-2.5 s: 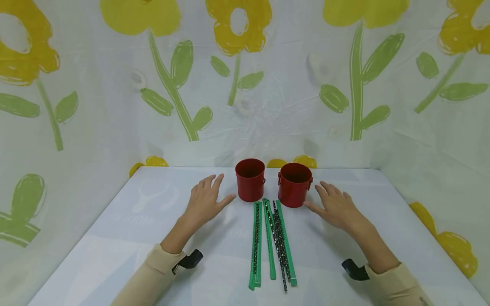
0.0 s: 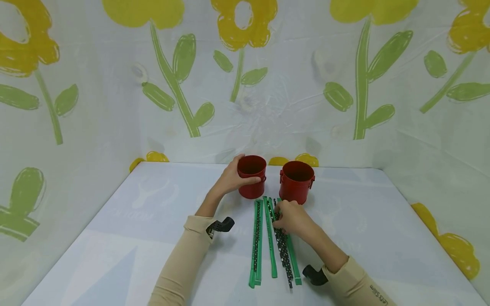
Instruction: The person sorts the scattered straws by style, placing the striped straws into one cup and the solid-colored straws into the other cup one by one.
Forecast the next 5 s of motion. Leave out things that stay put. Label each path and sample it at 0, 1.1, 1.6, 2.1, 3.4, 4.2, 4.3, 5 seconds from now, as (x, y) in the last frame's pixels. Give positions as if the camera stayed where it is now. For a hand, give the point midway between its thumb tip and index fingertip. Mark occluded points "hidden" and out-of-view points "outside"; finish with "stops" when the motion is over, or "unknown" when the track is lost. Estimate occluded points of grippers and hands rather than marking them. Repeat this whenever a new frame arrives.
black patterned straw: (286, 250) (289, 255) (288, 252) (286, 227) (266, 134) (259, 152) (254, 156) (254, 156)
right hand: (271, 220) (270, 224) (271, 218) (279, 194) (268, 106) (262, 123) (262, 124) (264, 141)

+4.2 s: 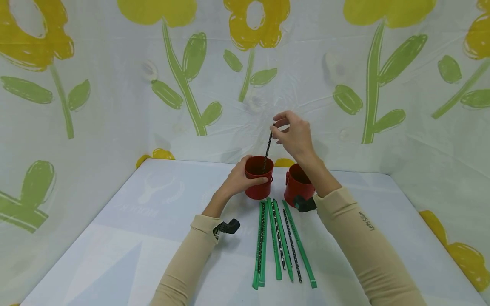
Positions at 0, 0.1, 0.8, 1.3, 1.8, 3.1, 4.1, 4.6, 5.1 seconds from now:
black patterned straw: (260, 237) (260, 237) (260, 237) (260, 237) (260, 237) (260, 237) (269, 236) stops
right hand: (271, 124) (271, 125) (273, 142) (274, 169) (274, 192) (260, 225) (261, 225) (262, 219) (264, 216)

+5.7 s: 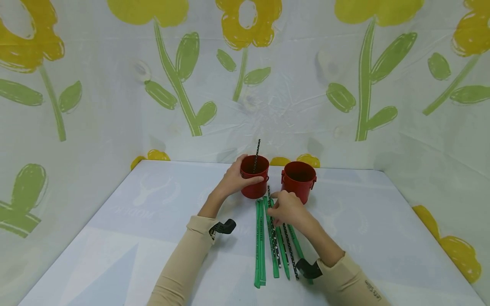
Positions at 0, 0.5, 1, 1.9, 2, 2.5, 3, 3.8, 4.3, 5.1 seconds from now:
black patterned straw: (272, 219) (275, 209) (272, 191) (262, 125) (261, 125) (258, 141) (258, 156) stops
right hand: (267, 206) (272, 195) (269, 177) (261, 118) (260, 118) (257, 133) (258, 138) (264, 152) (267, 173) (269, 199)

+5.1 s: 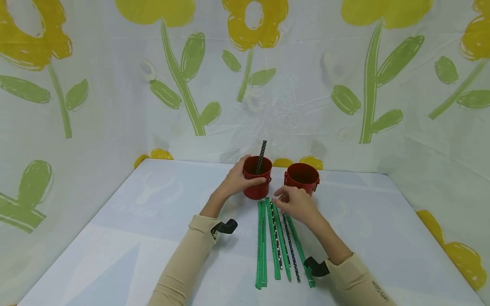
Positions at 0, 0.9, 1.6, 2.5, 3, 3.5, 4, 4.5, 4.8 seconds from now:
black straw with large white spots: (276, 235) (276, 235) (274, 235) (275, 236) (276, 236) (277, 236) (277, 231) (280, 221) (280, 207)
right hand: (272, 200) (270, 218) (269, 228) (269, 228) (269, 227) (270, 226) (269, 219) (274, 207) (276, 198)

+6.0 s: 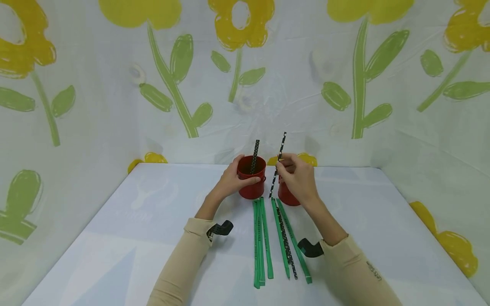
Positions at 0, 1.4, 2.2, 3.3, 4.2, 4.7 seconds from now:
black straw with large white spots: (277, 165) (264, 158) stops
right hand: (277, 160) (264, 139) (267, 160) (277, 213) (274, 218) (273, 219)

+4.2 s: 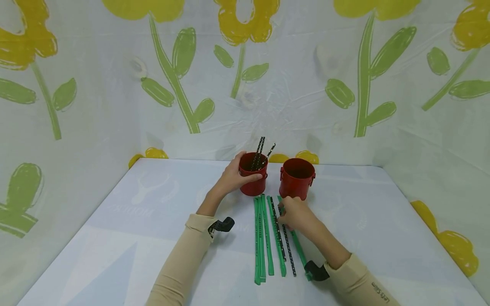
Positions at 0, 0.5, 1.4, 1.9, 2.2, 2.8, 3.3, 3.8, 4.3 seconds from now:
black patterned straw: (286, 239) (285, 239) (285, 239) (287, 240) (289, 234) (285, 213) (282, 185) (277, 162) (273, 133)
right hand: (276, 216) (275, 217) (275, 216) (272, 218) (273, 211) (275, 193) (280, 167) (279, 145) (276, 118)

